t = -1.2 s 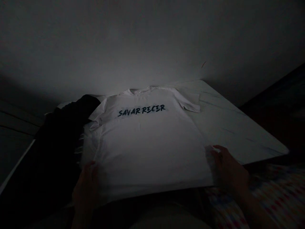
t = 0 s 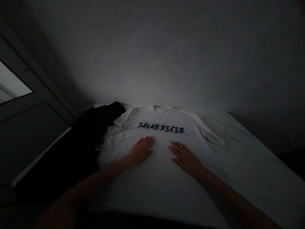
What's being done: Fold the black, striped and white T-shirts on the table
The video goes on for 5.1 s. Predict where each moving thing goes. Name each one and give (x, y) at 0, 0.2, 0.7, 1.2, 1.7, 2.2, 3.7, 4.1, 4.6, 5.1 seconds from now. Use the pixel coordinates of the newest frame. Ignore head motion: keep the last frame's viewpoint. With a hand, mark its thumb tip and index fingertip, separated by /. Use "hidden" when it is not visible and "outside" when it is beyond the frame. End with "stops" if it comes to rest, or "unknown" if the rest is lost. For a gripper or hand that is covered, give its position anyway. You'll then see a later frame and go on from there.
white T-shirt with dark lettering: (160, 154) (160, 154) (160, 154) (159, 150) (158, 146) (159, 149) stops
left hand: (151, 150)/(153, 140) (139, 141)/(137, 133) (143, 121)/(143, 117) unknown
right hand: (174, 159)/(170, 147) (188, 146)/(186, 138) (172, 126)/(169, 121) (135, 119)/(134, 116) (127, 122)/(130, 114) (139, 122)/(138, 116) (208, 127)/(209, 122) (175, 123)/(173, 118) (171, 113)/(173, 109) (172, 127)/(175, 121)

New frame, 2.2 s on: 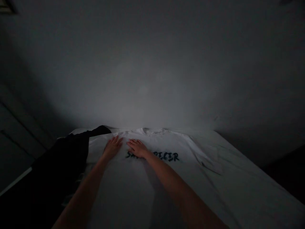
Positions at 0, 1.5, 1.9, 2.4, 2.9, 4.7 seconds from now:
left hand: (121, 144)/(123, 139) (196, 152)/(193, 142) (159, 142)/(157, 135) (141, 137)/(140, 131) (140, 146)/(140, 139) (107, 219)/(112, 198)
right hand: (129, 149)/(128, 142) (201, 149)/(201, 143) (168, 148)/(165, 141) (163, 136)/(164, 131) (166, 153)/(167, 145) (207, 222)/(196, 197)

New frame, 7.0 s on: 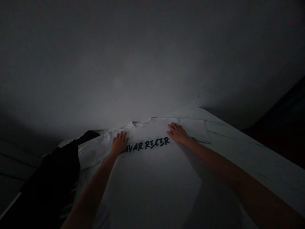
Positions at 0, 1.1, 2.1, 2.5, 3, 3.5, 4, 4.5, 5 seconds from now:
white T-shirt with dark lettering: (150, 172) (150, 172) (152, 169) (149, 169) (150, 174) (153, 174) (155, 173) (154, 167) (156, 167)
left hand: (128, 139)/(127, 133) outside/(119, 211) (116, 159)/(113, 151) (116, 159)/(112, 151) (105, 165)/(104, 163) (123, 180)/(123, 168) (135, 181)/(137, 169) (123, 137)/(125, 133) (129, 135)/(126, 130)
right hand: (166, 132)/(168, 126) (192, 213)/(187, 185) (87, 148)/(84, 143) (91, 144)/(88, 143) (118, 127)/(119, 126) (129, 122)/(131, 121) (136, 124)/(137, 123) (141, 123)/(142, 126) (143, 121)/(144, 126)

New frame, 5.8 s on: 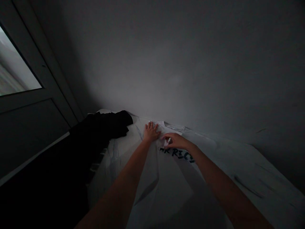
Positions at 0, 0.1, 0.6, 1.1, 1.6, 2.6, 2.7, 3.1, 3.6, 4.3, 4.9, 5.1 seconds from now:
white T-shirt with dark lettering: (173, 177) (173, 179) (176, 179) (177, 181) (178, 178) (172, 175) (172, 175) (172, 175) (172, 175) (178, 181) stops
left hand: (161, 132)/(157, 124) (161, 131)/(157, 124) (161, 132)/(159, 125) (161, 132)/(159, 125) (162, 132)/(159, 126) (158, 129)/(156, 123) (158, 130)/(156, 123) (155, 135)/(156, 129) (148, 169)/(150, 155) outside outside outside
right hand: (165, 145)/(162, 142) (170, 150)/(168, 149) (176, 136)/(180, 140) (174, 151)/(181, 159) (180, 134)/(180, 133) (160, 134)/(164, 127) (157, 136)/(160, 128) (155, 142)/(157, 134) (149, 171)/(149, 156) outside outside outside

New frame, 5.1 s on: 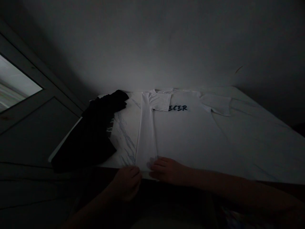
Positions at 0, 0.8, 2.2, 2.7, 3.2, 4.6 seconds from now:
white T-shirt with dark lettering: (174, 130) (168, 130) (166, 126) (168, 130) (166, 127) (164, 126)
left hand: (137, 179)/(139, 181) (181, 103)/(182, 98) (193, 87)/(191, 87) unknown
right hand: (156, 183)/(151, 177) (212, 100)/(216, 100) (201, 114)/(205, 110) (192, 116)/(188, 116) (182, 112)/(181, 115) (175, 99)/(177, 95)

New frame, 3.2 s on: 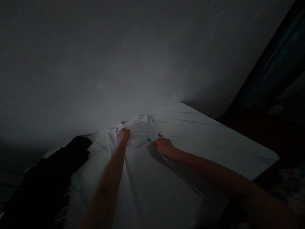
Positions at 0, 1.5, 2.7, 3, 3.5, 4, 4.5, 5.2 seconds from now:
white T-shirt with dark lettering: (145, 160) (143, 159) (146, 164) (145, 168) (145, 170) (146, 171) (146, 171) (144, 168)
left hand: (128, 129)/(126, 130) (136, 139)/(130, 133) (167, 155)/(169, 147) (182, 183)/(185, 172) (189, 209)/(190, 207) (196, 222)/(192, 215) outside outside
right hand: (153, 142)/(154, 144) (144, 128)/(144, 122) (164, 162)/(159, 154) (188, 182)/(184, 172) (200, 211)/(199, 212) (211, 228)/(198, 204) (217, 228)/outside (204, 211)/(187, 214)

